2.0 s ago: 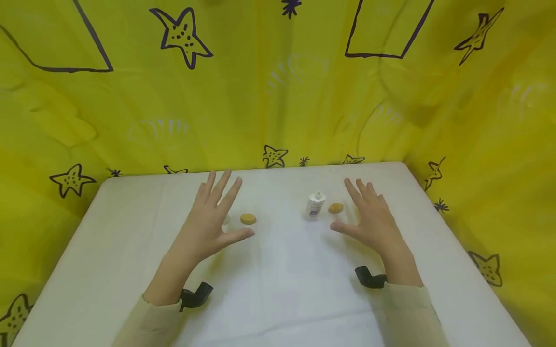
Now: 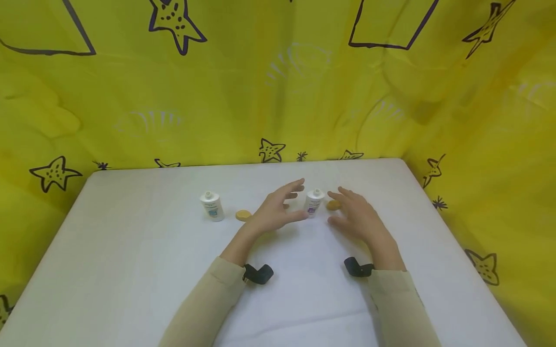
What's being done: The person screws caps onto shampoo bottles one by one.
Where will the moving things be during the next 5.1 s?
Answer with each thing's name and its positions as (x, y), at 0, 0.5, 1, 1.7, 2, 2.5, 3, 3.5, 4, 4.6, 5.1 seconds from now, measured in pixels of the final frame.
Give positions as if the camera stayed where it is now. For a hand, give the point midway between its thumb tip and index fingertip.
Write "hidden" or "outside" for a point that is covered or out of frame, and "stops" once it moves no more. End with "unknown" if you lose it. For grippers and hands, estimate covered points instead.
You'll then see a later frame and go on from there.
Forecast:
white shampoo bottle with purple label: (313, 203) (313, 203) (315, 209) (311, 202) (309, 206) (310, 211) (309, 212) (305, 212) (302, 209) stops
orange oval bottle cap: (333, 205) (328, 204) (334, 211) (331, 203) (327, 198) (323, 198) (322, 202) (316, 201) stops
left hand: (311, 197) (318, 204) (321, 208) (316, 203) (314, 207) (316, 212) (315, 212) (315, 212) (310, 209) stops
right hand: (334, 206) (332, 211) (336, 214) (334, 205) (331, 200) (329, 201) (328, 203) (324, 205) stops

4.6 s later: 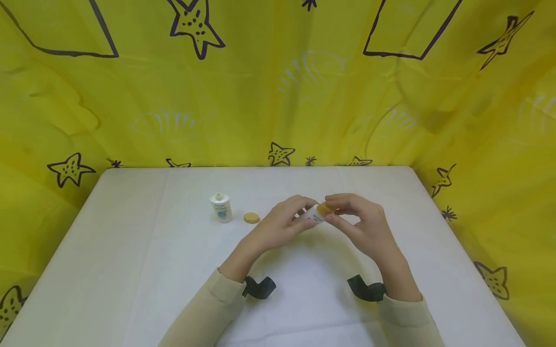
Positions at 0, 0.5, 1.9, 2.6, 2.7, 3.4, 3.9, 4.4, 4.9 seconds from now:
white shampoo bottle with purple label: (313, 216) (311, 214) (312, 216) (311, 216) (311, 215) (307, 227) (312, 220) (314, 216) (314, 215)
orange oval bottle cap: (325, 208) (323, 206) (324, 209) (323, 208) (323, 208) (324, 220) (327, 217) (328, 210) (328, 208)
right hand: (332, 214) (333, 212) (330, 214) (330, 212) (333, 211) (328, 226) (329, 219) (331, 213) (329, 211)

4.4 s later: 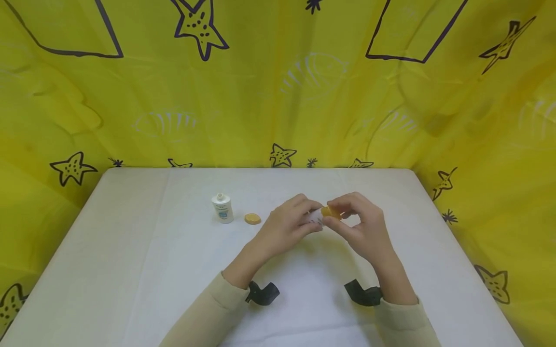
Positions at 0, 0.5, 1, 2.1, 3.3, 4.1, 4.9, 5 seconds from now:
white shampoo bottle with purple label: (315, 218) (316, 216) (316, 209) (336, 203) stops
orange oval bottle cap: (329, 212) (329, 210) (325, 198) (340, 190) stops
left hand: (326, 220) (326, 217) (326, 208) (340, 196) (330, 197) (278, 189) (211, 189) (213, 193)
right hand: (332, 215) (331, 212) (331, 209) (345, 201) (355, 198) (301, 208) (257, 217) (255, 217)

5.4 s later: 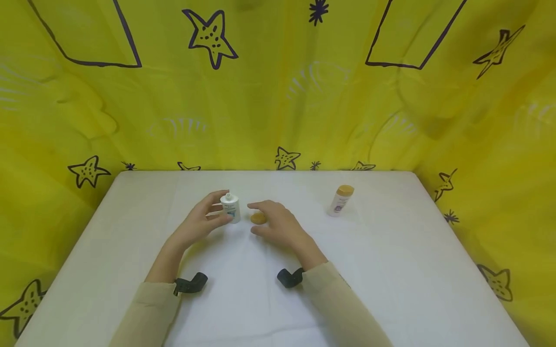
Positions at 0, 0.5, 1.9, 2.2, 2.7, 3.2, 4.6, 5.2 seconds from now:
white shampoo bottle with teal label: (231, 208) (231, 209) (248, 215) (248, 218) stops
orange oval bottle cap: (258, 218) (255, 221) (265, 207) (265, 208) (264, 208) stops
left hand: (234, 205) (238, 208) (255, 215) (257, 218) (259, 223) stops
right hand: (254, 218) (254, 229) (270, 209) (269, 210) (269, 210) (269, 210) (267, 215) (267, 217)

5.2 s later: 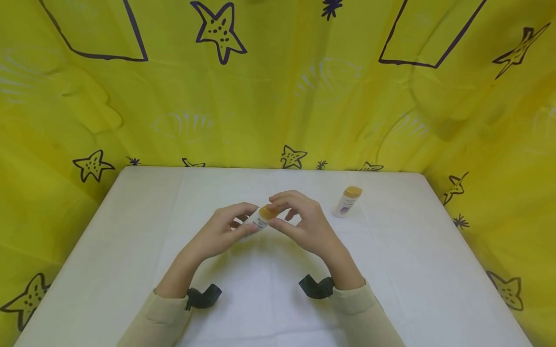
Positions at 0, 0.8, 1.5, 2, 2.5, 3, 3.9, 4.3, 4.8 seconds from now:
white shampoo bottle with teal label: (258, 221) (258, 221) (257, 220) (258, 223) (253, 242) (256, 224) (254, 220) (256, 217) (256, 211)
orange oval bottle cap: (268, 212) (269, 214) (268, 210) (270, 213) (269, 228) (271, 217) (271, 213) (270, 207) (262, 201)
left hand: (266, 223) (265, 224) (265, 222) (264, 225) (264, 241) (267, 229) (263, 224) (266, 220) (261, 211)
right hand: (273, 218) (271, 217) (270, 213) (271, 217) (271, 234) (271, 222) (268, 214) (270, 209) (273, 206)

